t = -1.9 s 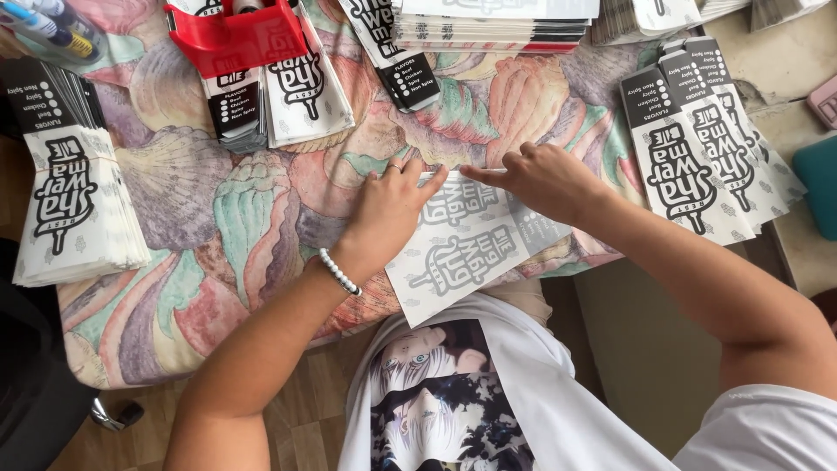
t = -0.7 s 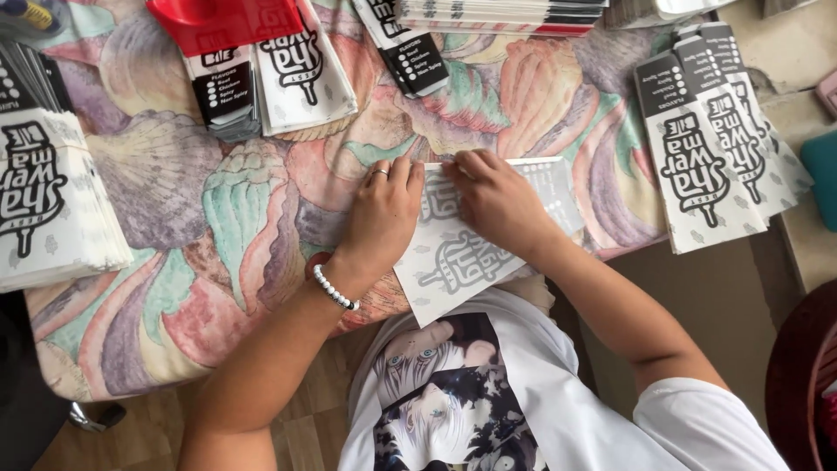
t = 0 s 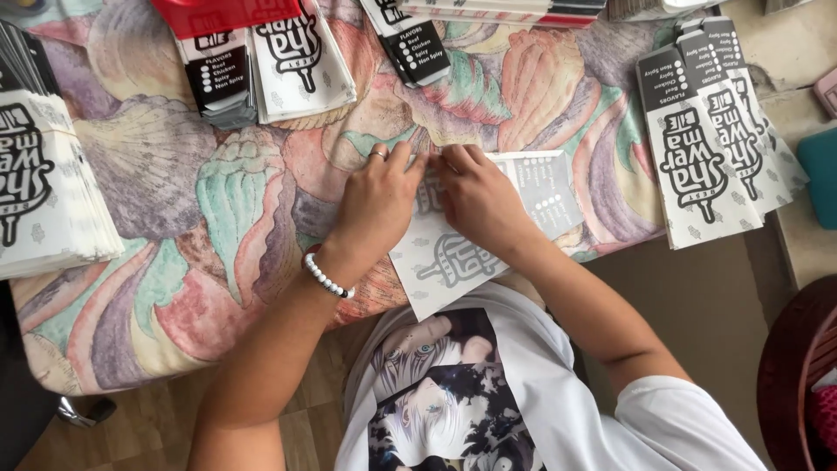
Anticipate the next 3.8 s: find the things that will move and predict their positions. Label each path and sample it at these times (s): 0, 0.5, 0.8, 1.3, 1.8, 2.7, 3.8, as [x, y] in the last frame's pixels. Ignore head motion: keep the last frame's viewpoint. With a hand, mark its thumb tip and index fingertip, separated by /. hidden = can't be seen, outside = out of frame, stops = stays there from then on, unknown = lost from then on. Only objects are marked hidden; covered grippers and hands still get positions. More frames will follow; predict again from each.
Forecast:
printed shawarma paper wrapper: [473, 225] [471, 223] [471, 225] [473, 219] [472, 218] [489, 127] [473, 177]
left hand: [409, 175]/[424, 161] [392, 183]/[419, 166] [401, 180]/[423, 165] [477, 183]/[467, 148] [470, 178]/[472, 155] [428, 182]/[427, 173] [387, 171]/[387, 163]
right hand: [448, 187]/[437, 164] [514, 170]/[504, 164] [462, 178]/[450, 167] [554, 165]/[545, 154] [595, 173]/[596, 151] [551, 158]/[553, 157] [476, 116]/[469, 103]

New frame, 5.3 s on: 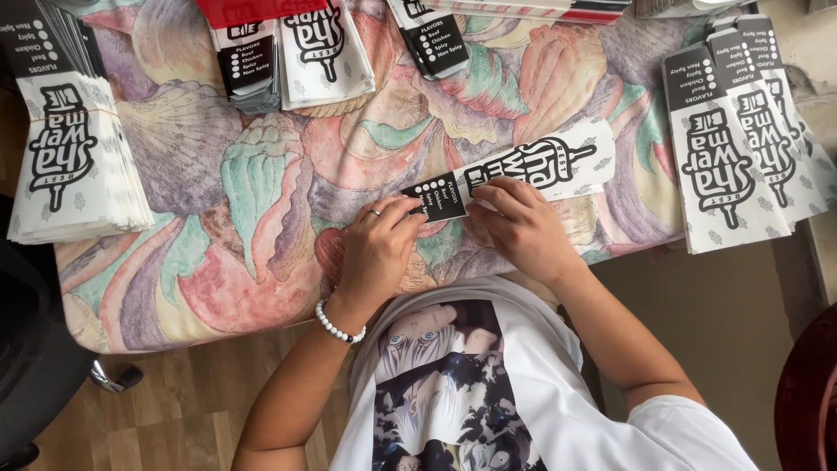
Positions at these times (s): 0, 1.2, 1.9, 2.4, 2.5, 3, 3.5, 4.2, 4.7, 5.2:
left hand: [414, 224]/[422, 221] [412, 229]/[433, 223] [429, 223]/[437, 222] [413, 226]/[433, 226] [411, 226]/[434, 225] [419, 224]/[460, 212] [407, 234]/[463, 217] [419, 229]/[446, 225] [441, 221]/[453, 215] [421, 229]/[459, 217]
right hand: [471, 210]/[471, 210] [534, 205]/[524, 201] [552, 205]/[542, 199] [573, 200]/[566, 198] [573, 200]/[566, 198] [493, 219]/[488, 214] [586, 199]/[565, 192] [577, 194]/[566, 189] [455, 196]/[443, 176] [603, 129]/[590, 119]

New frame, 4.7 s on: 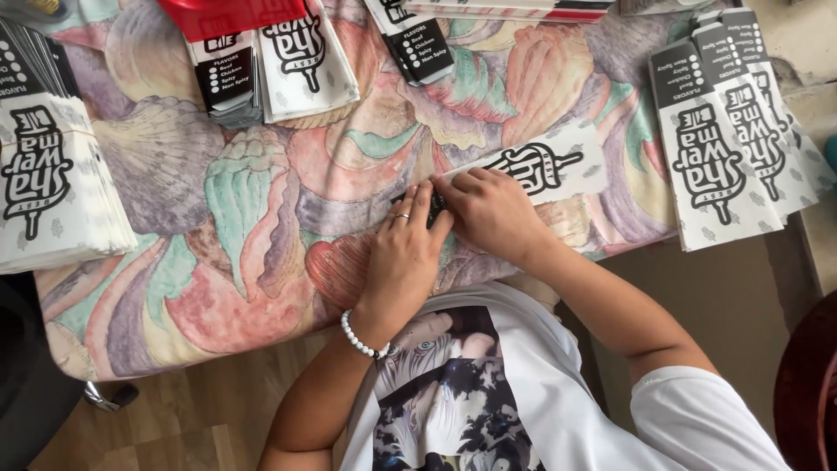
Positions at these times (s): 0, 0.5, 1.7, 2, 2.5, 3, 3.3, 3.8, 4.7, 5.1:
printed shawarma paper wrapper: [510, 174] [492, 183] [498, 178] [497, 178] [500, 161] [516, 144] [512, 165] [534, 186] [610, 22] outside
left hand: [434, 230]/[445, 223] [413, 238]/[452, 225] [452, 243]/[449, 219] [452, 239]/[448, 219] [456, 241]/[468, 197] [450, 245]/[458, 209] [442, 221]/[441, 211] [452, 185]/[445, 176] [498, 113]/[464, 108] outside
right hand: [447, 203]/[434, 183] [593, 129]/[580, 119] [560, 185]/[555, 165] [459, 194]/[452, 172] [572, 147]/[578, 121] [552, 235]/[548, 201] [530, 206]/[530, 187] [462, 174]/[470, 167] [600, 125]/[608, 131] [745, 100]/[780, 59]

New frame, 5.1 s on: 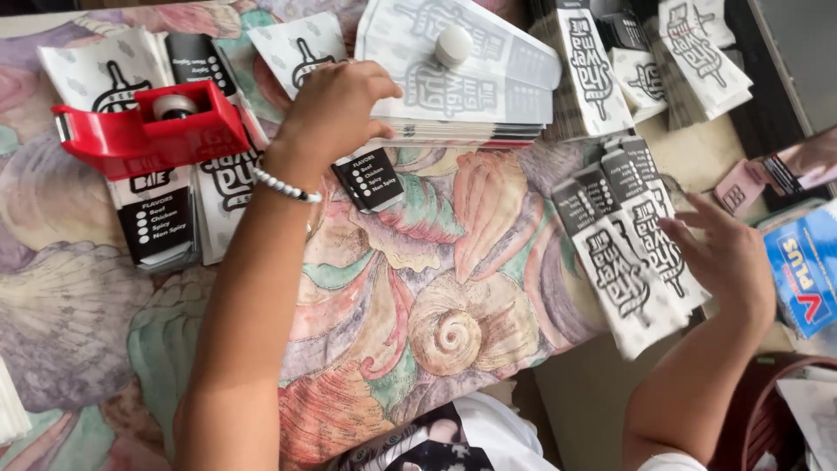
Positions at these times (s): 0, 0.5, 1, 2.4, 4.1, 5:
printed shawarma paper wrapper: [612, 268] [612, 268] [612, 268] [612, 268] [612, 268] [593, 273]
printed shawarma paper wrapper: [455, 63] [458, 44] [466, 55] [466, 66] hidden hidden
small white bottle: [452, 47] [452, 47] [452, 47] [452, 47] [461, 51] [463, 62]
left hand: [392, 136]/[398, 95] [396, 86]/[384, 71] [390, 111]/[389, 97] [396, 89]/[389, 67] unknown
right hand: [656, 229]/[676, 194] [431, 100]/[430, 91] [460, 83]/[463, 92] [421, 104]/[431, 96] [442, 63]/[471, 64] [554, 235]/[605, 195]

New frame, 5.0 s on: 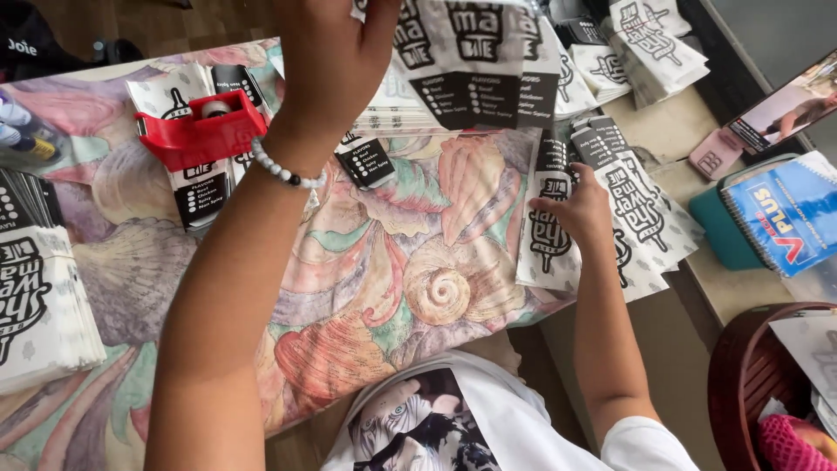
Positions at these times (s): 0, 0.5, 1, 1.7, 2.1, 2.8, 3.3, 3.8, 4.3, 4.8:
printed shawarma paper wrapper: [549, 216] [603, 216] [590, 214] stops
printed shawarma paper wrapper: hidden [392, 159] [433, 271] [420, 217] [398, 212] [406, 214] [407, 237] [409, 213] [418, 208] [415, 200]
right hand: [529, 203]/[574, 167] [597, 193]/[616, 141] [478, 240]/[438, 247] [484, 235]/[488, 194] [492, 217]/[518, 176] [483, 216]/[505, 171] [487, 219]/[506, 172] [477, 216]/[494, 175] [476, 216]/[488, 186] [473, 215]/[482, 206]

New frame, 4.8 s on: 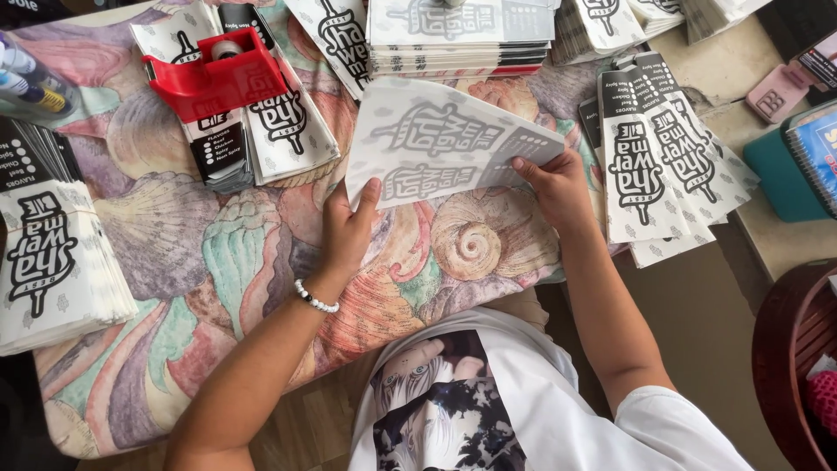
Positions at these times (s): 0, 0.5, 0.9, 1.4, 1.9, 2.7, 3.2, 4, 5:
printed shawarma paper wrapper: [445, 144] [436, 148] [434, 140] [457, 219] [445, 248] stops
left hand: [383, 178]/[390, 177] [378, 185]/[387, 173] [380, 186]/[389, 174] [377, 235]/[366, 194] [371, 194]/[377, 183] [370, 189]/[367, 188] [369, 189]/[366, 189] [369, 192]/[380, 187] [331, 188]/[328, 202]
right hand: [506, 161]/[516, 150] [467, 102]/[471, 82] [468, 95]/[468, 88] [467, 152]/[466, 147] [431, 186]/[425, 177] [442, 182]/[438, 180] [448, 185]/[431, 185] [440, 194]/[407, 186] [444, 184]/[393, 187]

